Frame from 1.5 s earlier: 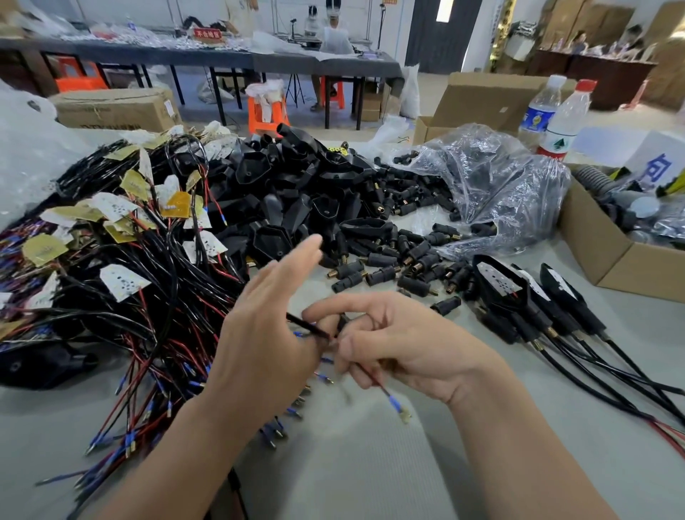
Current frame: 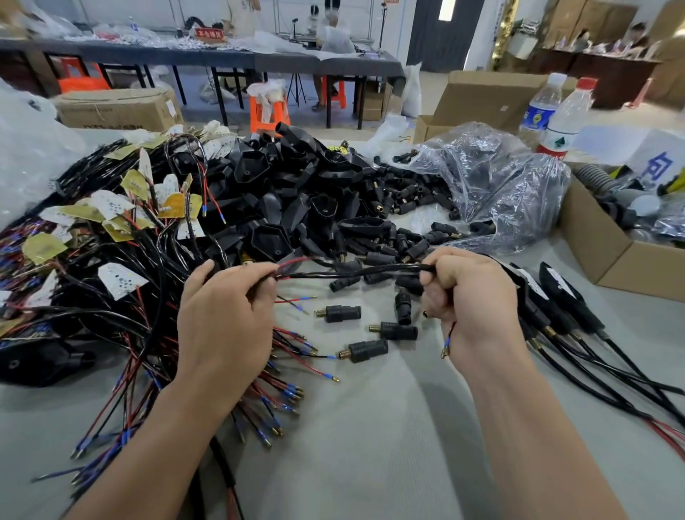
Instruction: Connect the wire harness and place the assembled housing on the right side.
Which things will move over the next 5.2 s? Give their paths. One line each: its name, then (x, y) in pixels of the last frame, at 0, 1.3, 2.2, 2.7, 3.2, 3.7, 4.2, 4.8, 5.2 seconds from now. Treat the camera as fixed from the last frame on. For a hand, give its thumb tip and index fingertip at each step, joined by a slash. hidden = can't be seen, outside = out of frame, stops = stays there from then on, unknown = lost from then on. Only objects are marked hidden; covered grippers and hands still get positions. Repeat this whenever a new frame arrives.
black wire harness with LED board: (359, 270) (348, 268) (396, 252) (362, 259) (371, 254) (384, 262) (346, 264) (410, 228) (433, 231)
black plastic lamp housing: hidden hidden (289, 258) (284, 239) (324, 263) (340, 285) (342, 314) (327, 290) (335, 301)
left hand: (264, 277)/(270, 262) (296, 267)/(301, 273) (290, 261)/(292, 258) (278, 276)/(290, 258) (304, 285)/(323, 270) (327, 281)/(340, 253) (333, 310)/(363, 289) (320, 292)/(343, 268) (336, 302)/(351, 276)
right hand: (435, 296)/(422, 281) (399, 309)/(394, 305) (388, 267)/(382, 284) (364, 280)/(344, 287) (368, 262)/(354, 279) (361, 278)/(354, 287) (359, 282)/(353, 273) (377, 259)/(370, 272) (385, 261)/(380, 256)

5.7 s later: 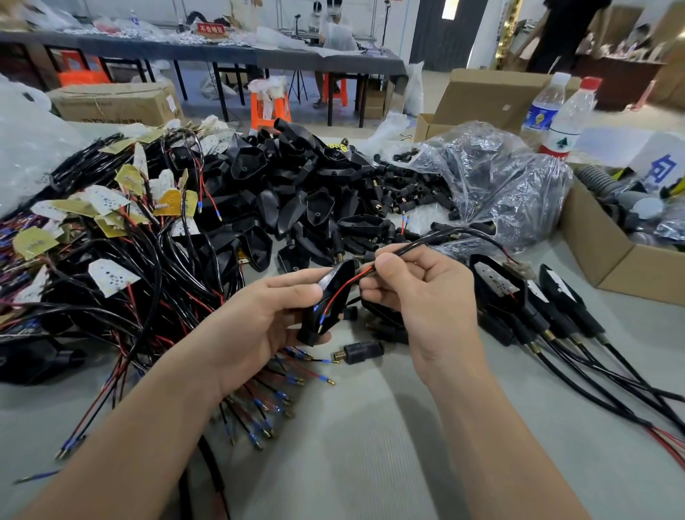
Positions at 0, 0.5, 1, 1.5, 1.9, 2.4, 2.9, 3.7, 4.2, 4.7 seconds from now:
black wire harness with LED board: (439, 234) (440, 239) (423, 237) (437, 279) (348, 255) (359, 220) (353, 302) (342, 403) (339, 399) (336, 395)
black plastic lamp housing: (327, 301) (323, 291) (330, 288) (361, 274) (402, 266) (445, 256) (436, 271) (359, 298) (353, 285) (346, 287)
left hand: (320, 297)/(343, 275) (315, 284)/(336, 270) (320, 277)/(338, 272) (325, 303)/(353, 289) (255, 266)/(275, 253) (251, 264)/(268, 246) (262, 331)/(293, 330) (332, 303)/(344, 294) (330, 298)/(336, 285) (336, 294)/(355, 271)
right hand: (378, 261)/(375, 258) (373, 260)/(373, 260) (347, 284)/(344, 279) (351, 279)/(382, 257) (388, 275)/(386, 270) (440, 250)/(423, 258) (430, 264)/(416, 272) (353, 306)/(357, 307) (342, 290)/(338, 283) (343, 292)/(331, 276)

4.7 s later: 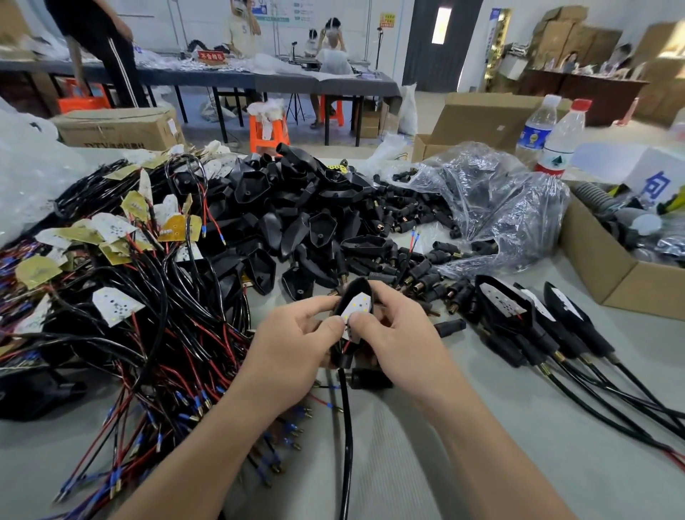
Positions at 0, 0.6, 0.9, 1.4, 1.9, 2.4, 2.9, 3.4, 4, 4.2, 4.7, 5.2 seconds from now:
black wire harness with LED board: (347, 423) (375, 315) (368, 297) (353, 316) (379, 331) (402, 368) (398, 370) (401, 371) (403, 380) (404, 377) (401, 380) (404, 385)
black plastic lamp housing: (354, 311) (480, 275) (451, 329) (483, 377) (525, 457) (562, 472) (565, 473) (574, 475) (576, 482) (579, 478) (580, 480) (586, 480)
black rubber stem with brass thread: (346, 336) (346, 336) (346, 336) (346, 336) (346, 336) (339, 333) (335, 328) (318, 301) (295, 304) (298, 301) (333, 311) (339, 317)
left hand: (344, 318)/(363, 294) (366, 375)/(385, 337) (295, 292)/(310, 290) (327, 311)/(326, 300) (298, 296)/(305, 292) (348, 346)/(351, 314) (328, 326)/(341, 330) (318, 307)/(333, 296) (289, 316)/(313, 298) (292, 315)/(316, 295) (330, 319)/(334, 282) (330, 307)/(323, 282)
right hand: (351, 316)/(339, 299) (477, 274)/(481, 273) (461, 313)/(447, 289) (348, 317)/(345, 328) (335, 325)/(330, 279) (370, 295)/(360, 294) (359, 307)/(352, 313) (371, 298)/(365, 305) (354, 308)/(356, 318) (354, 313)/(352, 319) (356, 306)/(353, 316) (347, 323)/(360, 317)

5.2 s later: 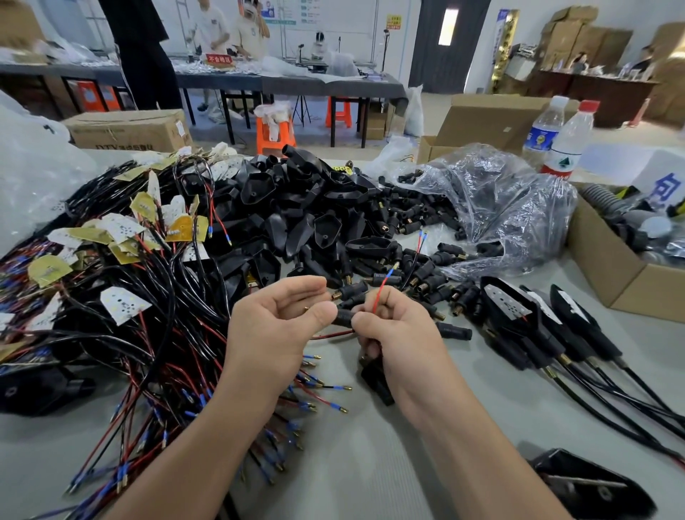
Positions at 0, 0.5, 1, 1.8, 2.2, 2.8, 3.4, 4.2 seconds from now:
black wire harness with LED board: (407, 386) (405, 381) (400, 383) (384, 378) (381, 404) (373, 410) stops
black plastic lamp housing: (591, 485) (571, 474) (565, 478) (550, 475) (542, 469) (532, 464) (537, 473) (517, 462)
black rubber stem with brass thread: (341, 316) (339, 311) (331, 308) (326, 313) (312, 303) (312, 301) (316, 303) (319, 299)
left hand: (333, 307)/(327, 283) (286, 274)/(302, 276) (314, 288)/(337, 282) (310, 290)/(326, 283) (291, 284)/(307, 276) (292, 282)/(309, 278) stops
right hand: (350, 324)/(363, 317) (351, 315)/(365, 315) (347, 313)/(362, 316) (368, 289)/(355, 302) (379, 276)/(358, 317) (385, 277)/(340, 297) (361, 295)/(362, 311) (356, 297)/(356, 311)

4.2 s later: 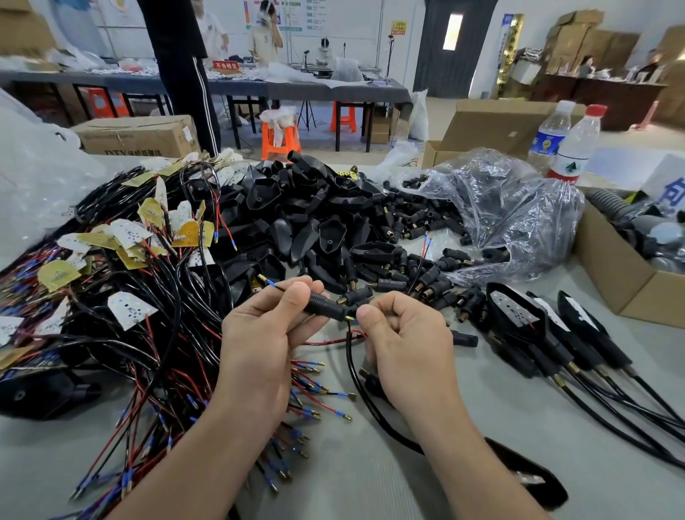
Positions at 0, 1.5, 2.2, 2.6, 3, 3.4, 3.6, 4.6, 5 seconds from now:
black wire harness with LED board: (380, 418) (386, 410) (388, 408) (386, 410) (373, 417) (369, 418) (378, 411) (371, 435) (386, 411)
black plastic lamp housing: (527, 475) (537, 483) (549, 483) (558, 487) (535, 479) (528, 475) (547, 481) (558, 488) (527, 491)
black rubber stem with brass thread: (325, 307) (329, 309) (321, 303) (326, 306) (323, 314) (324, 315) (318, 308) (318, 309) (312, 312)
left hand: (301, 285)/(315, 283) (307, 289)/(318, 287) (301, 284)/(314, 281) (304, 285)/(318, 280) (306, 287)/(320, 282) (306, 291)/(318, 284) (300, 284)/(312, 280) (297, 286)/(301, 271) (288, 281)/(309, 272)
right hand: (362, 304)/(361, 318) (355, 311)/(358, 307) (373, 302)/(357, 308) (379, 304)/(354, 309) (346, 320)/(346, 315) (345, 324)/(346, 321) (351, 317)/(337, 327) (331, 327)/(322, 342) (326, 326)/(332, 354)

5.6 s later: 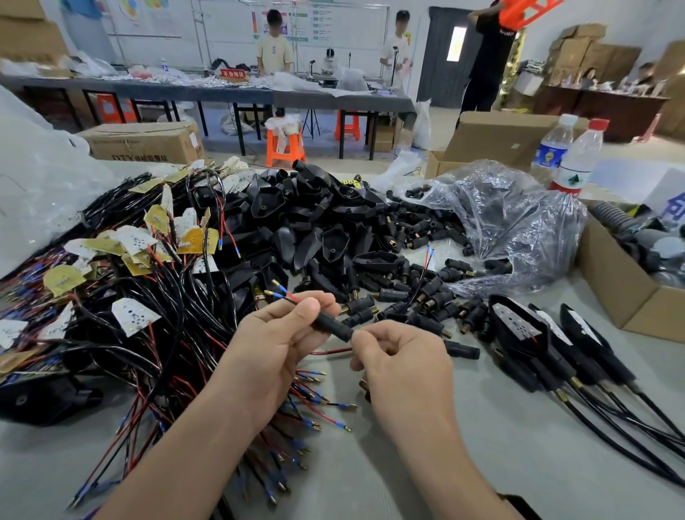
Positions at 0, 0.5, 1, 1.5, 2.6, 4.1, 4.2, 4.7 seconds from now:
black wire harness with LED board: (407, 413) (393, 404) (359, 367) (316, 354) (325, 265) (492, 313) stops
black plastic lamp housing: (519, 508) (516, 506) (427, 484) (449, 467) (366, 440) (338, 333) (335, 335) (347, 323)
black rubber stem with brass thread: (332, 326) (336, 333) (333, 351) (349, 382) (347, 346) (392, 320) (389, 324) (397, 318)
left hand: (313, 303)/(330, 298) (323, 302)/(346, 305) (243, 269)/(264, 269) (248, 273)/(254, 266) (307, 289)/(317, 284) (322, 311)/(338, 314) (320, 310)/(335, 315) (328, 309)/(347, 307)
right hand: (359, 334)/(348, 347) (345, 334)/(334, 324) (336, 366)/(335, 362) (358, 402)/(383, 422) (339, 370)/(350, 384) (401, 301)/(400, 325) (398, 306)/(401, 329) (397, 307)/(388, 319)

